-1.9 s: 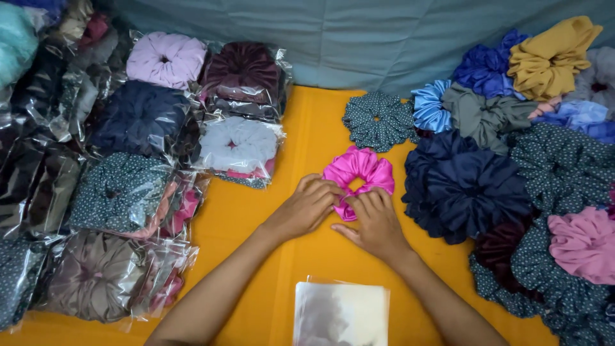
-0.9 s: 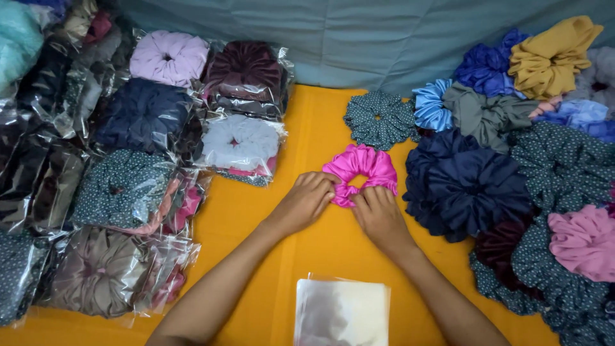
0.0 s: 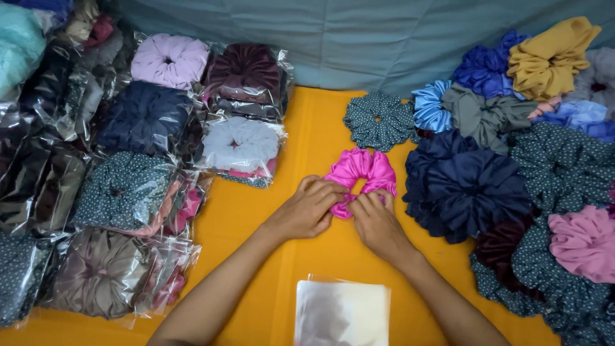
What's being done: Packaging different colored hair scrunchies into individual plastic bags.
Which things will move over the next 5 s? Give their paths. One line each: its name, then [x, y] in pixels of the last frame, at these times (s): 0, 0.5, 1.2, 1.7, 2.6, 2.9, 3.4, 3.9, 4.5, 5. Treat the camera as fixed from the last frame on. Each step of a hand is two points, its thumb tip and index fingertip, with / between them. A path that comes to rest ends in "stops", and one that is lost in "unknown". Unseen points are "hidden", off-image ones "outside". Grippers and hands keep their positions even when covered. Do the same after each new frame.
left hand: [333, 214]/[345, 202] [342, 217]/[341, 201] [340, 217]/[335, 208] [338, 207]/[336, 201] [339, 208]/[332, 201] [335, 216]/[345, 202] [333, 202]/[345, 193] [330, 200]/[333, 196] stops
right hand: [355, 216]/[352, 213] [354, 214]/[351, 209] [350, 215]/[349, 208] [343, 231]/[346, 213] [361, 208]/[357, 206] [339, 227]/[344, 208] [360, 213]/[356, 205] [373, 207]/[365, 199] [364, 213]/[355, 204] [377, 206]/[370, 199]

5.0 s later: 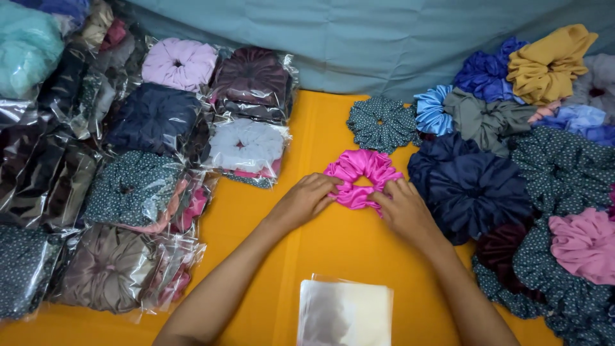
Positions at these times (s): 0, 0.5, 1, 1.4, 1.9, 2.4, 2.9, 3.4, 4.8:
bright pink satin scrunchie: [363, 180] [362, 179] [365, 182] [365, 184] [366, 185] [369, 188] [366, 189] [364, 189] [358, 200]
left hand: [336, 199]/[336, 195] [333, 197]/[335, 195] [330, 202]/[334, 196] [343, 214]/[341, 210] [348, 224]/[342, 207] [341, 214]/[343, 213] [343, 210]/[340, 204] [341, 203]/[348, 193] [331, 290]/[346, 265]
right hand: [379, 205]/[372, 199] [359, 211]/[363, 209] [369, 209]/[367, 209] [363, 215]/[371, 216] [356, 217]/[358, 211] [363, 227]/[361, 216] [356, 223]/[355, 220] [360, 223]/[352, 196] [363, 286]/[364, 282]

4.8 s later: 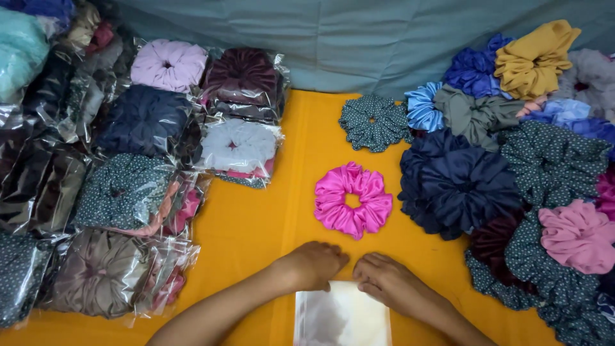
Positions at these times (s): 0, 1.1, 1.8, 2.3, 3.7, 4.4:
bright pink satin scrunchie: [353, 200] [352, 205] [388, 250] [382, 249] [354, 257] [352, 258]
clear plastic bag: [342, 313] [347, 258] [342, 194] [341, 197] [340, 193] [342, 191]
left hand: [327, 291]/[342, 265] [331, 235]/[336, 232] [323, 161]/[327, 157] [312, 175]/[329, 154] [332, 221]/[338, 217] [333, 233]/[349, 211]
right hand: [359, 286]/[360, 282] [346, 197]/[320, 193] [390, 248]/[375, 236] [374, 247]/[364, 238] [347, 246]/[331, 238] [347, 243]/[334, 234]

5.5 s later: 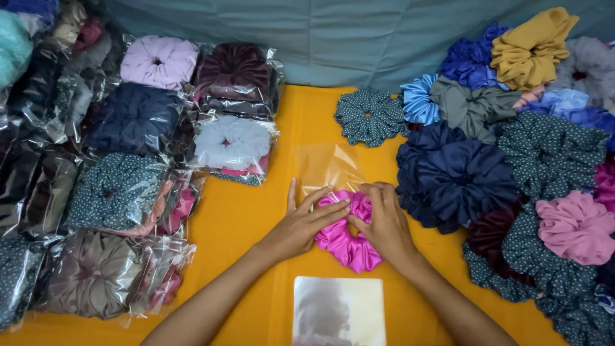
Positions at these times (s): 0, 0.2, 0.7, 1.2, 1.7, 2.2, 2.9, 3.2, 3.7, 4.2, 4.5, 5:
bright pink satin scrunchie: [351, 231] [350, 227] [349, 223] [351, 221] [348, 219] [348, 220] [349, 217] [347, 217] [343, 211] stops
left hand: [318, 225]/[348, 210] [314, 204]/[315, 190] [319, 207]/[318, 203] [318, 205]/[319, 206] [322, 215]/[316, 198] [322, 207]/[317, 198] [325, 218]/[323, 195] [324, 215]/[320, 199] [317, 211]/[313, 193] [313, 205]/[308, 192] [313, 210]/[307, 192] [317, 210]/[308, 198]
right hand: [349, 217]/[362, 191] [351, 215]/[362, 192] [352, 213]/[363, 193] [331, 242]/[324, 217] [365, 210]/[359, 202] [368, 209]/[371, 200] [378, 222]/[370, 185] [374, 214]/[372, 186] [370, 220]/[368, 181] [368, 206]/[369, 178] [370, 212]/[371, 181] [371, 208]/[371, 193]

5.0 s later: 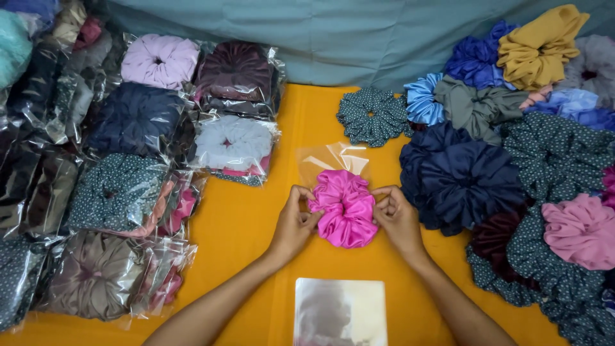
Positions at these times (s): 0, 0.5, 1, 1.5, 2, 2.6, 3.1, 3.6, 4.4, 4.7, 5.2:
bright pink satin scrunchie: [343, 208] [342, 209] [343, 209] [343, 209] [344, 209] [340, 209] [343, 200] [347, 196] [350, 209] [350, 211] [352, 204]
clear plastic bag: [336, 185] [335, 187] [333, 186] [332, 185] [334, 185] [333, 185] [338, 182] [341, 179] [346, 192] [347, 193] [352, 191]
left hand: [319, 210]/[311, 198] [323, 211]/[313, 196] [322, 217]/[320, 201] [352, 209]/[359, 194] [355, 206]/[354, 196] [319, 228]/[310, 203] [315, 212]/[311, 199] [322, 207]/[316, 196] [325, 226]/[322, 211] [324, 225]/[321, 209] [331, 224]/[325, 206]
right hand: [374, 208]/[374, 193] [374, 211]/[377, 196] [374, 210]/[366, 205] [367, 232]/[360, 210] [362, 242]/[357, 217] [371, 213]/[373, 186] [373, 201]/[371, 194] [354, 235]/[347, 218] [368, 236]/[350, 225] [367, 231]/[382, 195] [375, 215]/[379, 191]

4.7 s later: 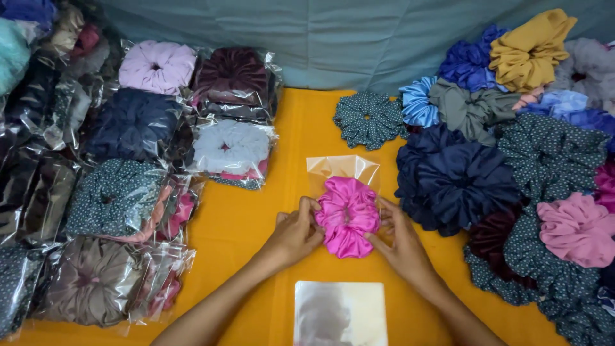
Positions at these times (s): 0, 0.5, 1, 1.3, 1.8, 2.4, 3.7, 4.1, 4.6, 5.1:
bright pink satin scrunchie: [348, 215] [350, 208] [350, 205] [351, 204] [349, 200] [350, 200] [345, 180] [344, 180] [348, 179] [352, 181]
left hand: [323, 230]/[319, 214] [329, 229]/[323, 211] [331, 230]/[325, 211] [332, 229]/[327, 213] [331, 237]/[328, 216] [350, 267]/[346, 258] [345, 279]/[345, 248] [346, 280]/[346, 247] [366, 196]/[363, 186] [354, 170]/[365, 163]
right hand: [366, 235]/[379, 199] [373, 219]/[377, 195] [369, 237]/[374, 235] [362, 243]/[348, 226] [338, 219]/[337, 187] [339, 218]/[339, 192] [332, 196]/[330, 173] [332, 194]/[326, 172] [333, 199]/[324, 181] [329, 204]/[335, 184]

